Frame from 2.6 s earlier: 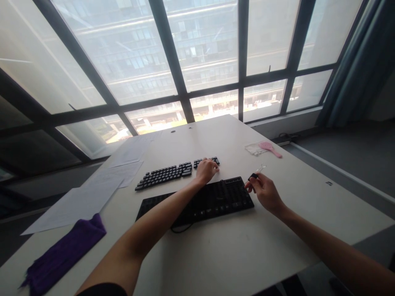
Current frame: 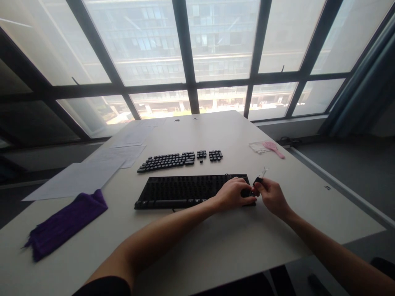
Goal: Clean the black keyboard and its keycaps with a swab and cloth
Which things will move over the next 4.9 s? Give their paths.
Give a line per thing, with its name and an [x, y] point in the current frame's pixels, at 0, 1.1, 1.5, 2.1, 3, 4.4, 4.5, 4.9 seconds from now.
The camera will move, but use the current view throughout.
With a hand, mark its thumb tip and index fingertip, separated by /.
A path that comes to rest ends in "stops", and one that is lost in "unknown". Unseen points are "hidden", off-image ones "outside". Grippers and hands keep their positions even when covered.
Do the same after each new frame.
wire keycap puller: [259, 180] [261, 178] [259, 179] [265, 177] [264, 178] [251, 180] [248, 177] [165, 190]
black keycap: [252, 192] [256, 190] [254, 191] [251, 184] [224, 165] stops
left hand: [257, 201]/[256, 194] [254, 201]/[259, 190] [256, 199]/[257, 192] [250, 188]/[253, 185] [225, 165]/[226, 164] [153, 188]/[160, 187] [149, 193]/[158, 192] [136, 201]/[144, 198]
right hand: [255, 182]/[256, 190] [257, 182]/[259, 189] [255, 183]/[255, 187] [261, 178]/[260, 184] [260, 180]/[259, 186] [247, 182]/[244, 189] [244, 181]/[243, 186] [161, 196]/[166, 201]

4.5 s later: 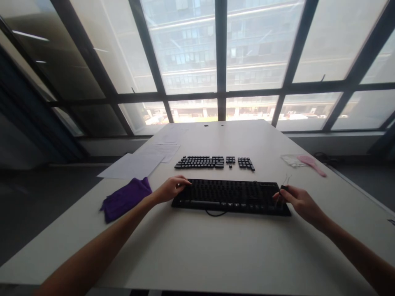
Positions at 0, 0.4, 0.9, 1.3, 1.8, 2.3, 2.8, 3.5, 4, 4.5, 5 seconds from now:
wire keycap puller: [284, 187] [205, 185] [174, 194] [175, 198] [186, 185] [185, 184] [183, 186] [183, 186] [184, 186] [185, 186] [181, 194]
small black keycap: hidden hidden hidden hidden [174, 198] [169, 194] [169, 195] [172, 175] [173, 170] stops
left hand: [187, 186]/[193, 186] [177, 190]/[183, 189] [178, 198]/[178, 202] [176, 199]/[176, 202] [179, 209]/[181, 204] [177, 197]/[183, 188] [177, 200]/[184, 191] [175, 175]/[175, 174] [176, 172]/[176, 170] [177, 174]/[179, 174] [181, 199]/[181, 203]
right hand: [280, 190]/[276, 196] [202, 189]/[205, 195] [173, 199]/[174, 204] [173, 204]/[171, 208] [180, 191]/[181, 196] [182, 187]/[181, 191] [180, 190]/[179, 196] [179, 192]/[180, 198] [178, 191]/[180, 196] [182, 190]/[184, 196] [180, 201]/[180, 206]

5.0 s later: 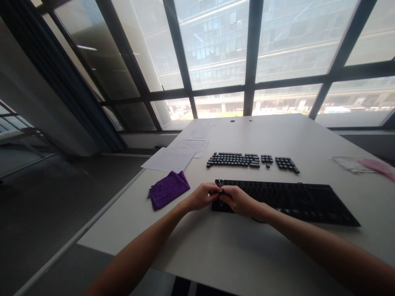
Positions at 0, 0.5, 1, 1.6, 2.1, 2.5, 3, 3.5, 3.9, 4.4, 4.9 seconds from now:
wire keycap puller: [221, 190] [223, 188] [229, 179] [233, 175] [232, 176] [231, 176] [231, 176] [231, 176] [233, 174] [228, 186] [229, 193]
small black keycap: hidden hidden [225, 191] [225, 186] [217, 176] [212, 171] [210, 165] [210, 165] [213, 166] stops
left hand: [220, 195]/[220, 198] [223, 213]/[226, 200] [223, 196]/[225, 189] [223, 192]/[226, 180] [214, 177]/[216, 175] [213, 173]/[213, 171] [213, 168]/[213, 165] [213, 168]/[213, 164] [214, 165]/[215, 165] [224, 193]/[226, 196] [225, 195]/[228, 197]
right hand: [221, 197]/[221, 201] [223, 194]/[224, 199] [226, 182]/[226, 188] [228, 177]/[228, 182] [228, 177]/[228, 184] [227, 177]/[228, 184] [227, 178]/[228, 185] [227, 178]/[228, 186] [229, 177]/[229, 183] [227, 191]/[229, 197] [229, 200]/[228, 205]

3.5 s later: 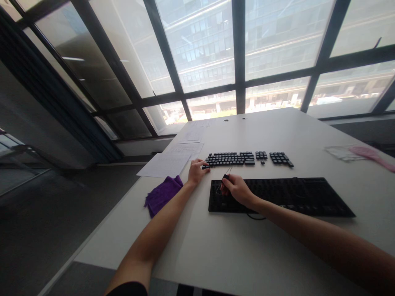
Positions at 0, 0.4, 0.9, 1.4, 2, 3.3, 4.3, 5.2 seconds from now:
wire keycap puller: [226, 177] [228, 175] [223, 187] [225, 194] [231, 185] [234, 180] stops
small black keycap: hidden hidden hidden hidden [228, 201] [227, 192] [209, 175] [210, 167]
left hand: [209, 170]/[209, 166] [209, 167]/[210, 166] [220, 195]/[223, 198] [221, 197]/[224, 198] [228, 207]/[226, 203] [228, 196]/[228, 195] [212, 174]/[215, 174] [212, 169]/[213, 167]
right hand: [222, 179]/[223, 187] [224, 178]/[225, 184] [222, 193]/[226, 198] [225, 201]/[224, 206] [228, 191]/[229, 198] [230, 180]/[230, 187] stops

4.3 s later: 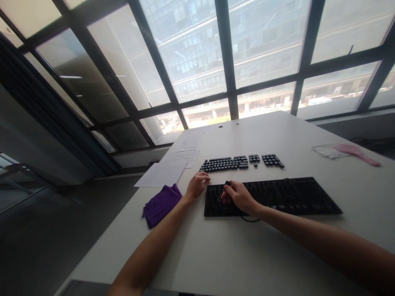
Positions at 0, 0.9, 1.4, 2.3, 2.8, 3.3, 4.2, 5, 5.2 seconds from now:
wire keycap puller: [228, 183] [227, 185] [227, 185] [249, 172] [246, 175] stops
small black keycap: [206, 181] [206, 174] stops
long black spacebar keycap: hidden hidden hidden [241, 209] [243, 209] [237, 204] [204, 177] [223, 174] [223, 173]
left hand: [208, 180]/[211, 180] [208, 175]/[209, 173] [209, 174]/[209, 173] [249, 216]/[245, 206] [251, 215]/[247, 209] [246, 204]/[246, 203] [201, 167]/[205, 169] [224, 175]/[225, 174] [222, 175]/[224, 172]
right hand: [223, 185]/[225, 193] [223, 187]/[225, 194] [223, 187]/[225, 194] [245, 170]/[245, 179] [243, 175]/[243, 183] stops

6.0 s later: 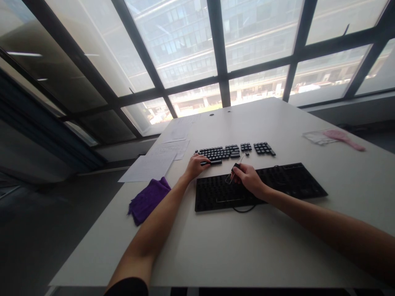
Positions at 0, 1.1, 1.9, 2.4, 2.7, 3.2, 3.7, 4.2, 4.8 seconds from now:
wire keycap puller: [236, 166] [237, 166] [249, 162] [251, 180] [251, 186] [254, 181] [257, 175] stops
left hand: [210, 165]/[211, 163] [218, 206]/[218, 200] [236, 186]/[238, 187] [245, 185]/[249, 187] [245, 190]/[249, 191] [253, 202]/[249, 195] [250, 193]/[252, 184] [249, 195]/[251, 184] [254, 197]/[255, 191]
right hand: [232, 167]/[233, 175] [232, 168]/[233, 175] [245, 165]/[246, 173] [250, 185]/[254, 190] [252, 192]/[254, 196] [253, 188]/[255, 193] [255, 180]/[254, 185] [254, 183]/[253, 188] [253, 178]/[256, 185]

